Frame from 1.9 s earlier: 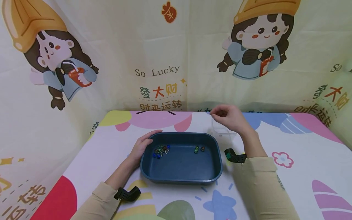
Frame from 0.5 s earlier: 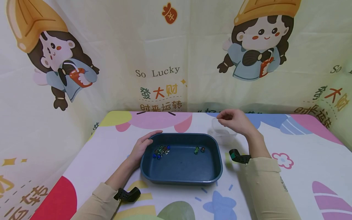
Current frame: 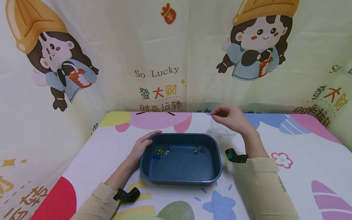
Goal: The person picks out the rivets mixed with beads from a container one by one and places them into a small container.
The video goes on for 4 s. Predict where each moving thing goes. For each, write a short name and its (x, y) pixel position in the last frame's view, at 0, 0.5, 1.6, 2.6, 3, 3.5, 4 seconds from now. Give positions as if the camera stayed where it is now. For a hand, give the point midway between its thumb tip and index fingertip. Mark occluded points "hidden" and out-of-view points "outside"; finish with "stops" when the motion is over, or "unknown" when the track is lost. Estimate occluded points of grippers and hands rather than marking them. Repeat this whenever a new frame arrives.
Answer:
right hand: (213, 116) (203, 118) (192, 122) (175, 132) (171, 136) (165, 146) (163, 153)

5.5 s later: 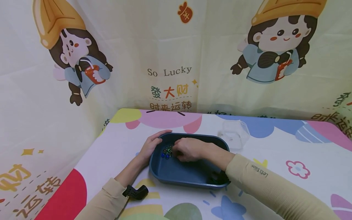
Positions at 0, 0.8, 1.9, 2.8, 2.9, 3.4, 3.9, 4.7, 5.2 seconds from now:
small metal rivet: hidden (177, 141) (184, 130) (202, 117) (205, 115) (216, 113) (225, 116) (227, 119) hidden
right hand: (175, 160) (178, 143) (185, 132) (205, 119) (208, 118) (219, 115) (227, 118) (230, 120) (229, 117)

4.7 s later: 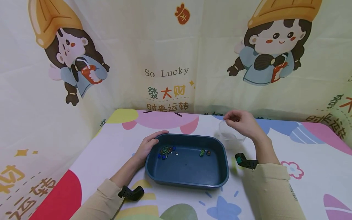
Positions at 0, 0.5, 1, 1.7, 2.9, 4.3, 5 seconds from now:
right hand: (227, 121) (225, 118) (216, 116) (200, 122) (182, 135) (175, 156) (175, 157)

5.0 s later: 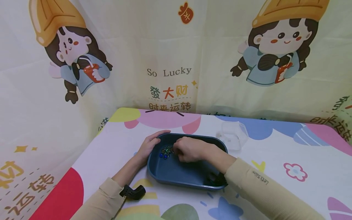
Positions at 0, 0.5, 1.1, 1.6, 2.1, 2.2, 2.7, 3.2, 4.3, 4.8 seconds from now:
small metal rivet: hidden (180, 149) (183, 140) (183, 138) (189, 129) (192, 127) (205, 120) (215, 116) (225, 119) (227, 122)
right hand: (177, 157) (179, 151) (184, 143) (184, 140) (189, 133) (193, 131) (206, 123) (217, 119) (228, 120) (230, 124)

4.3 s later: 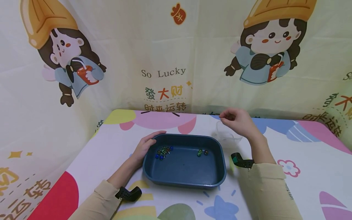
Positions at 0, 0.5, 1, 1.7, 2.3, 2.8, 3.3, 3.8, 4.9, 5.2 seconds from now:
right hand: (222, 119) (224, 123) (224, 122) (217, 118) (203, 120) (191, 126) (181, 132) (178, 135) (167, 155) (168, 156)

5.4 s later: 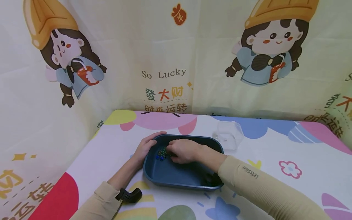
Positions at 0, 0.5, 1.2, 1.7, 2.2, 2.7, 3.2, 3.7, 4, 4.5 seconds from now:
small metal rivet: hidden hidden (173, 148) (177, 142) (179, 137) (182, 132) (191, 123) (203, 117) (211, 115) (218, 117)
right hand: (169, 159) (170, 161) (173, 150) (177, 143) (179, 140) (183, 133) (192, 127) (205, 119) (212, 117) (220, 119)

